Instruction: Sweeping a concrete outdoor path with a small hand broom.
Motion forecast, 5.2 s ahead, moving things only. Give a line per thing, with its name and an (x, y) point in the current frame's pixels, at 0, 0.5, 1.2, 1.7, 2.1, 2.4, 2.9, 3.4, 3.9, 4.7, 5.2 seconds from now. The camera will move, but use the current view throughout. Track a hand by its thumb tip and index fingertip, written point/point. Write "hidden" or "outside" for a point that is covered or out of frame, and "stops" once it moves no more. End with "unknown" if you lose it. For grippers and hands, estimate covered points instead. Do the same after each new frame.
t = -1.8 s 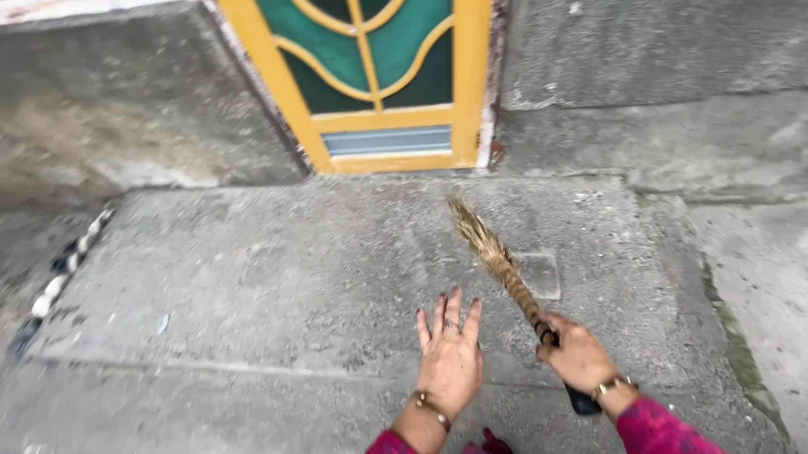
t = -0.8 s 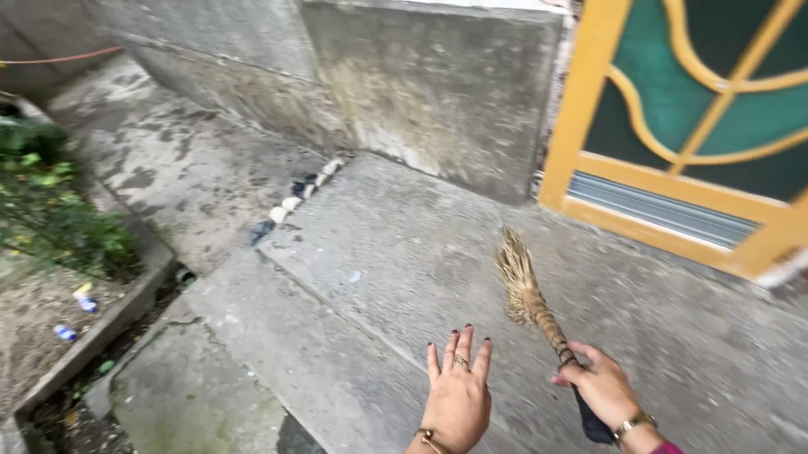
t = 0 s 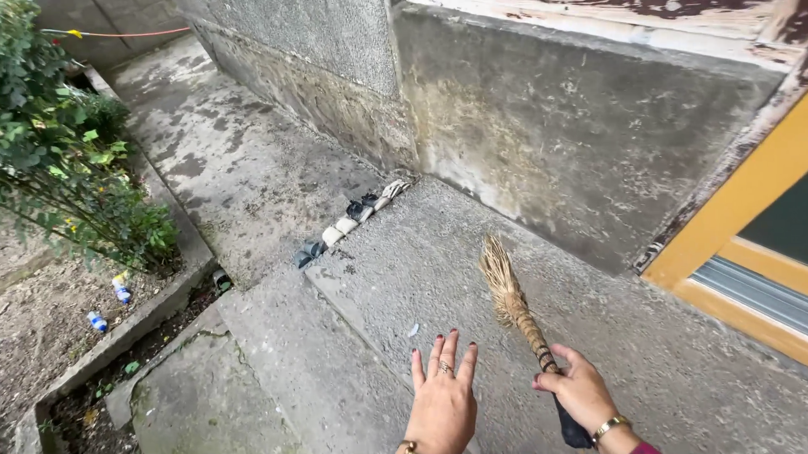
small straw hand broom: (528, 328) (408, 271) (393, 281) (371, 269) (366, 244) (420, 266) (413, 251) (403, 227) (402, 201) (458, 234) (436, 246)
left hand: (461, 393)/(467, 346) (339, 317)/(350, 286) (317, 279)/(323, 258) (324, 247)/(337, 229) (329, 244)/(343, 226) (340, 242)/(357, 228) (364, 232)/(375, 218) (379, 217)/(388, 204) (382, 219)/(391, 204) (385, 222)/(395, 209) (391, 228)/(405, 214)
right hand: (541, 375)/(554, 348) (405, 312)/(430, 293) (391, 304)/(392, 304) (369, 296)/(372, 292) (344, 281)/(361, 281) (388, 280)/(402, 285) (393, 274)/(406, 276) (387, 251)/(398, 248) (388, 224)/(396, 225) (432, 250)/(445, 254) (410, 271)/(422, 272)

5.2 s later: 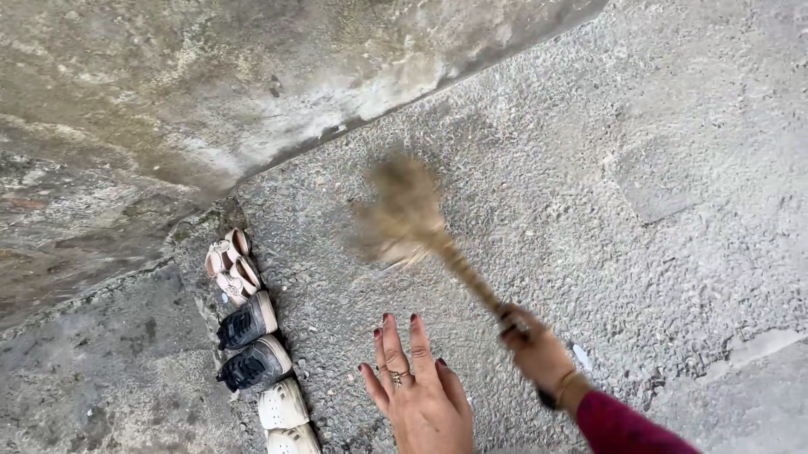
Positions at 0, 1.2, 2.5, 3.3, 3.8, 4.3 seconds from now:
small straw hand broom: (452, 259) (529, 290) (489, 425) (596, 358) (511, 327) (586, 251)
left hand: (437, 364)/(411, 314) (512, 385)/(497, 329) outside outside/(608, 451) outside/(622, 386) (693, 391)/(677, 328)
right hand: (506, 339)/(503, 310) (588, 397)/(589, 375) outside outside/(640, 452) (592, 439)/(586, 402) (635, 374)/(639, 342)

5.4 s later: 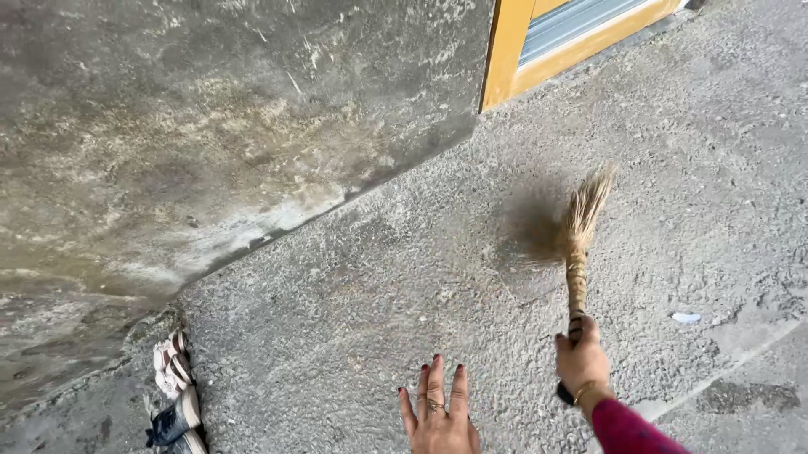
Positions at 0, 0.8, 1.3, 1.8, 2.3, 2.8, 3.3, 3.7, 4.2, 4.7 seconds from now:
small straw hand broom: (576, 267) (493, 240) (574, 201) (606, 245) (566, 312) (585, 377) (613, 325) (769, 259) outside (685, 289)
left hand: (462, 420)/(457, 366) (512, 352)/(497, 307) (527, 353)/(515, 308) (574, 364)/(557, 316) (603, 389)/(587, 335) (620, 394)/(607, 339) (662, 402)/(649, 344) (689, 373)/(675, 327) (768, 369)/(744, 314) (789, 350)/(761, 296)
right hand: (562, 338)/(583, 320) (518, 322)/(526, 297) (565, 268)/(580, 253) (620, 316)/(622, 299) (644, 390)/(633, 367) outside/(671, 439) (725, 437)/(709, 398) (799, 354)/outside outside (766, 362)/(752, 341)

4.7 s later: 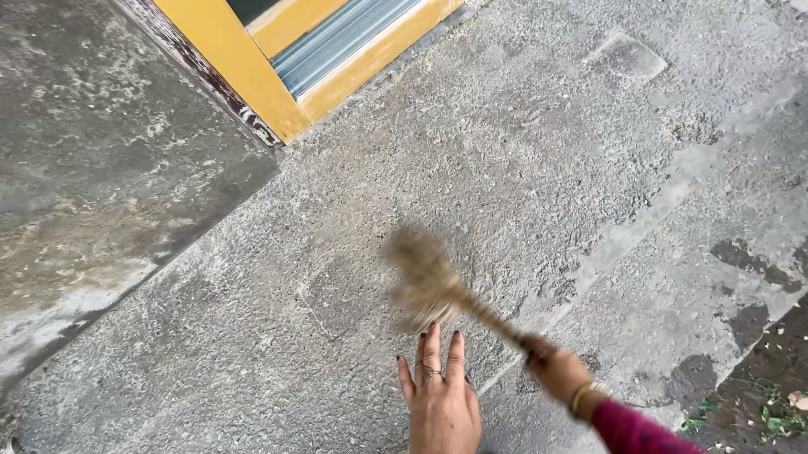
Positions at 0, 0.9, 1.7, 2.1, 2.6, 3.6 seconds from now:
small straw hand broom: (465, 300) (540, 203) (457, 216) (559, 141) (486, 140) (483, 127)
small bluish-white scrap: (477, 321) (477, 321) (477, 321) (515, 59) outside outside
left hand: (467, 379)/(452, 329) (451, 321)/(443, 281) (519, 263)/(498, 227) (508, 274)/(491, 244) (486, 226)/(468, 192) (551, 158)/(531, 131)
right hand: (525, 361)/(520, 340) (538, 286)/(558, 264) (530, 275)/(528, 254) (564, 195)/(578, 180) (529, 172)/(525, 164) (550, 152)/(547, 135)

